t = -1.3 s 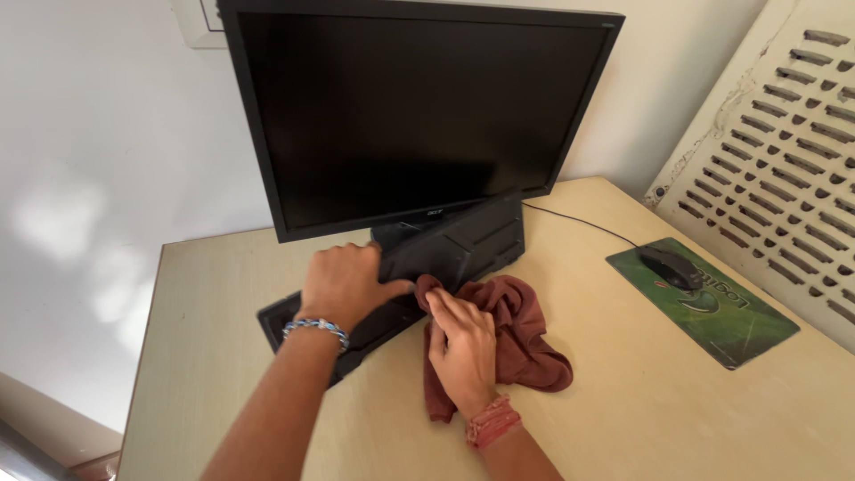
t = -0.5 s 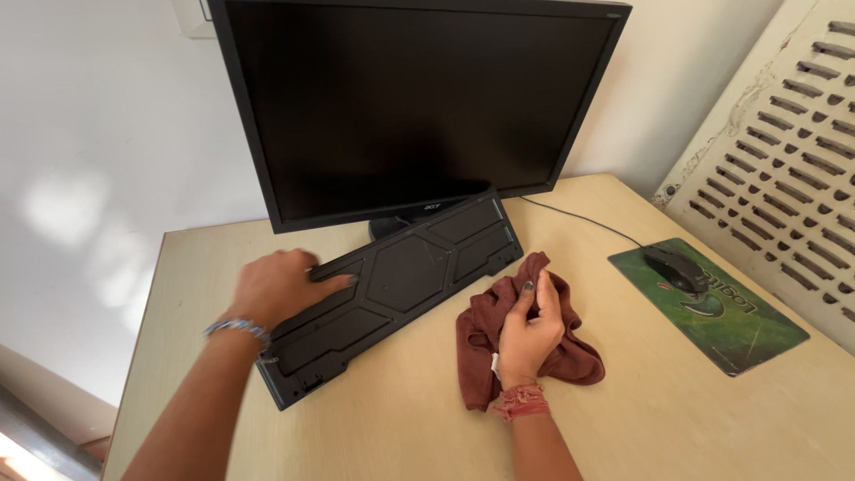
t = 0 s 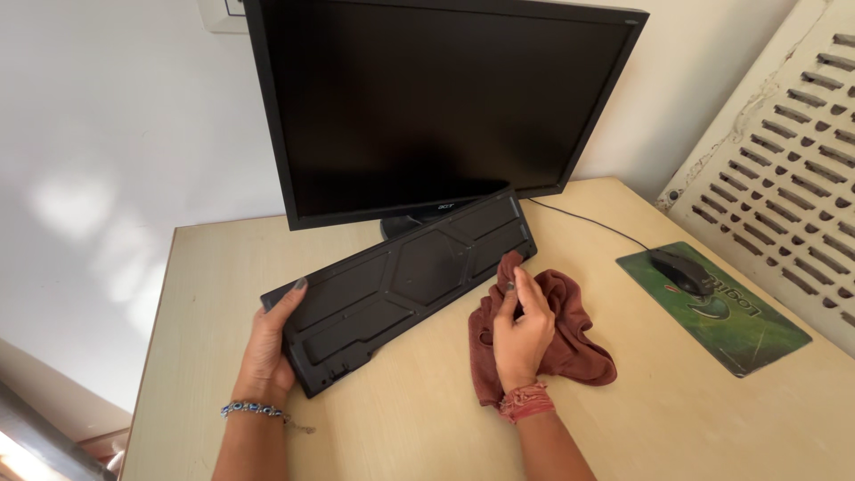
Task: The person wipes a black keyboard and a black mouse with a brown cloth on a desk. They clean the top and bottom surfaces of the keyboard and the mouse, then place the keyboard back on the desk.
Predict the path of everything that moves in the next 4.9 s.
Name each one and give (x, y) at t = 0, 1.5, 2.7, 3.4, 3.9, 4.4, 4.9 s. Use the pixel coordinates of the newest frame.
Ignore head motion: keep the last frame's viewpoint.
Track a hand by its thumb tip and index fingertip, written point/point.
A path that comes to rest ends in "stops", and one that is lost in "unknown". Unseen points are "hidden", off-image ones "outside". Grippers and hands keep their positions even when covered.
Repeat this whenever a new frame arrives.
brown cloth: (545, 331) (559, 289) (570, 277) (564, 278) (582, 282) (565, 287) (560, 288)
left hand: (300, 287)/(310, 287) (297, 277)/(297, 277) (293, 280)/(290, 287) (297, 278)/(292, 286) stops
right hand: (513, 289)/(519, 268) (486, 252)/(484, 228) (494, 224)/(488, 196) (502, 226)/(511, 204) (523, 244)/(527, 221) (495, 273)/(486, 249) (476, 296)/(473, 266)

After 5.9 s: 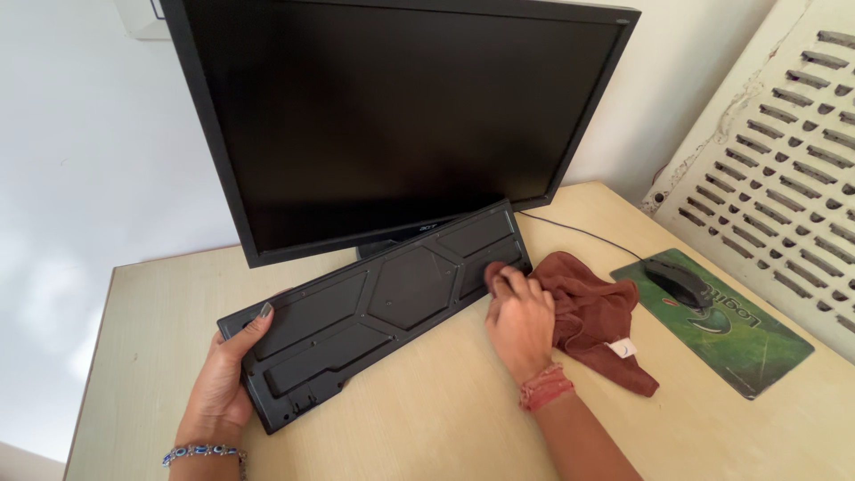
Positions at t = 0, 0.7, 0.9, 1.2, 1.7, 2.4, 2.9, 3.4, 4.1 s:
brown cloth: (585, 310) (577, 315) (573, 313) (599, 309) (592, 304) (607, 305) (598, 313) (545, 339) (548, 340)
right hand: (499, 297)/(496, 277) (478, 305)/(468, 288) (480, 298)/(470, 284) (513, 264)/(509, 249) (515, 257)/(513, 247) (517, 282)/(521, 255) (520, 288)/(514, 256) (441, 329)/(432, 307) (457, 326)/(445, 304)

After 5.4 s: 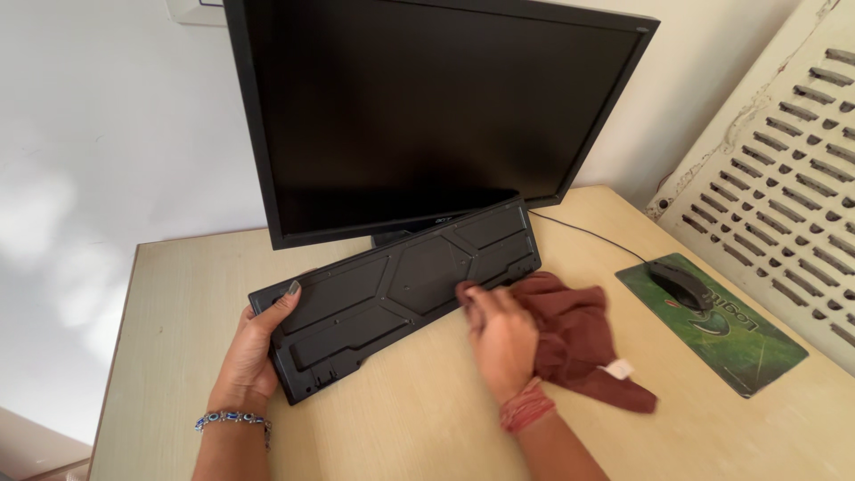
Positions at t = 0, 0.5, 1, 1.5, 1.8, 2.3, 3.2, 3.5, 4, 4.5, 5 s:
brown cloth: (568, 334) (541, 339) (524, 337) (558, 329) (513, 326) (524, 329) (533, 336) (539, 337) (551, 343) (554, 346) (537, 345)
left hand: (293, 290)/(288, 292) (292, 291)/(292, 292) (298, 290)/(300, 292) (300, 295)/(291, 296) (303, 301)/(291, 295) stops
right hand: (478, 308)/(473, 292) (438, 323)/(424, 305) (411, 317)/(404, 297) (477, 240)/(480, 223) (392, 262)/(394, 245) (427, 244)/(426, 233) (430, 272)/(422, 252) (431, 297)/(422, 262) (453, 298)/(452, 258) (466, 299)/(465, 260) (442, 314)/(443, 273)

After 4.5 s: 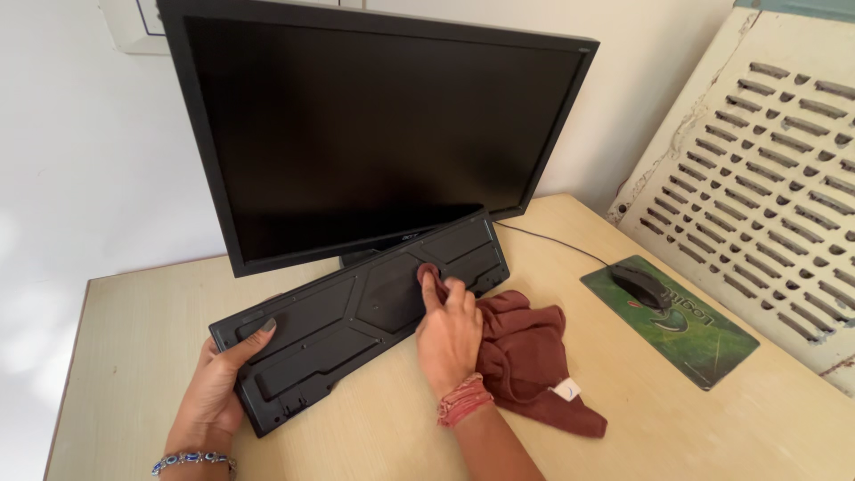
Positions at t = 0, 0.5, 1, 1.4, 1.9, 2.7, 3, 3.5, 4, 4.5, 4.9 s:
brown cloth: (521, 353) (504, 353) (494, 354) (522, 359) (531, 359) (515, 360) (502, 359) (486, 359) (500, 367) (489, 360) (498, 347)
right hand: (433, 312)/(429, 274) (410, 330)/(408, 288) (385, 353)/(382, 315) (413, 345)/(408, 311) (439, 328)/(437, 296) (400, 345)/(400, 324) (385, 342)/(374, 315) (373, 350)/(364, 316) (388, 347)/(388, 325) (382, 290)/(384, 278) (405, 281)/(407, 271)

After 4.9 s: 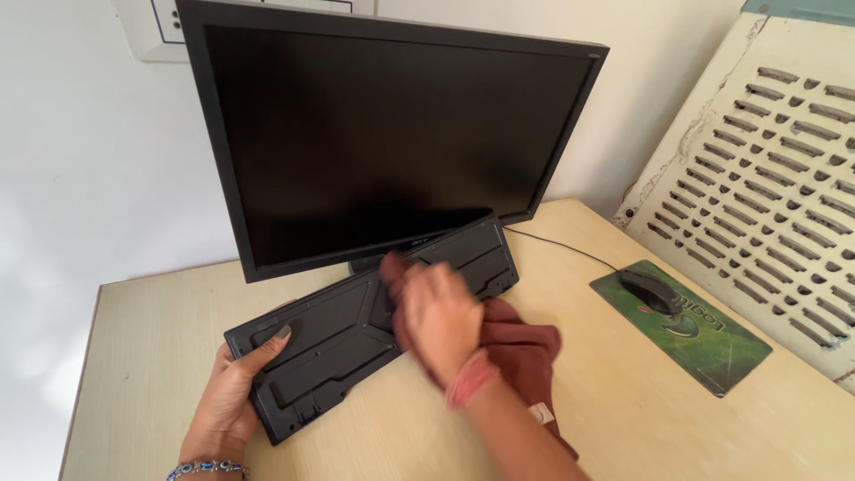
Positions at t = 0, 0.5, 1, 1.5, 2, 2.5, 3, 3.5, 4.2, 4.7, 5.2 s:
brown cloth: (508, 353) (512, 350) (519, 334) (479, 326) (526, 335) (503, 314) (469, 316) (496, 319) (495, 325) (503, 327) (476, 337)
right hand: (414, 286)/(415, 276) (407, 327)/(436, 284) (449, 275)/(470, 247) (365, 330)/(377, 284) (449, 281)/(469, 259) (427, 288)/(441, 253) (370, 330)/(371, 290) (421, 299)/(431, 268) (385, 318)/(418, 279) (410, 307)/(443, 275) (368, 352)/(405, 309)

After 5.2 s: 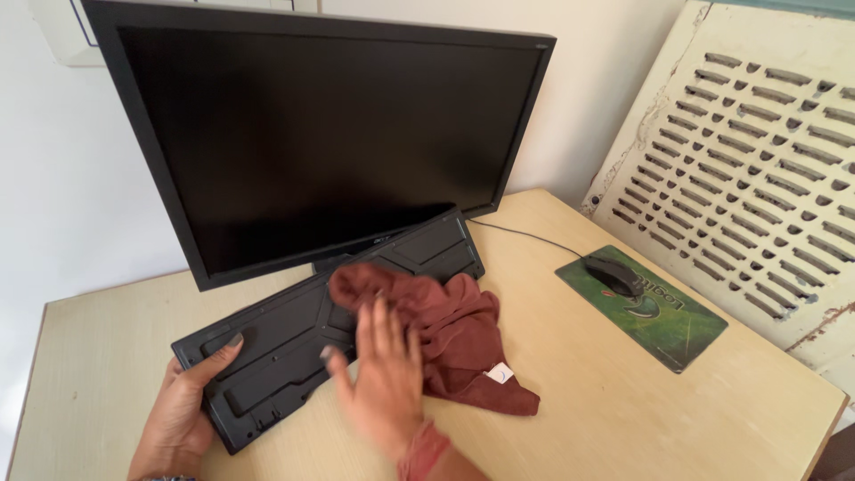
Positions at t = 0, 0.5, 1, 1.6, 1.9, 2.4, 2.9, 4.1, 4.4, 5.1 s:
brown cloth: (444, 329) (453, 342) (498, 329) (491, 326) (458, 329) (496, 326) (465, 324) (438, 335) (487, 325) (453, 341)
right hand: (334, 351)/(372, 306) (367, 358)/(369, 310) (416, 302)/(426, 277) (410, 293)/(422, 288) (369, 322)/(377, 320) (424, 280)/(436, 280) (384, 291)/(392, 292) (341, 325)/(342, 301) (412, 279)/(413, 252) (367, 295)/(372, 271)

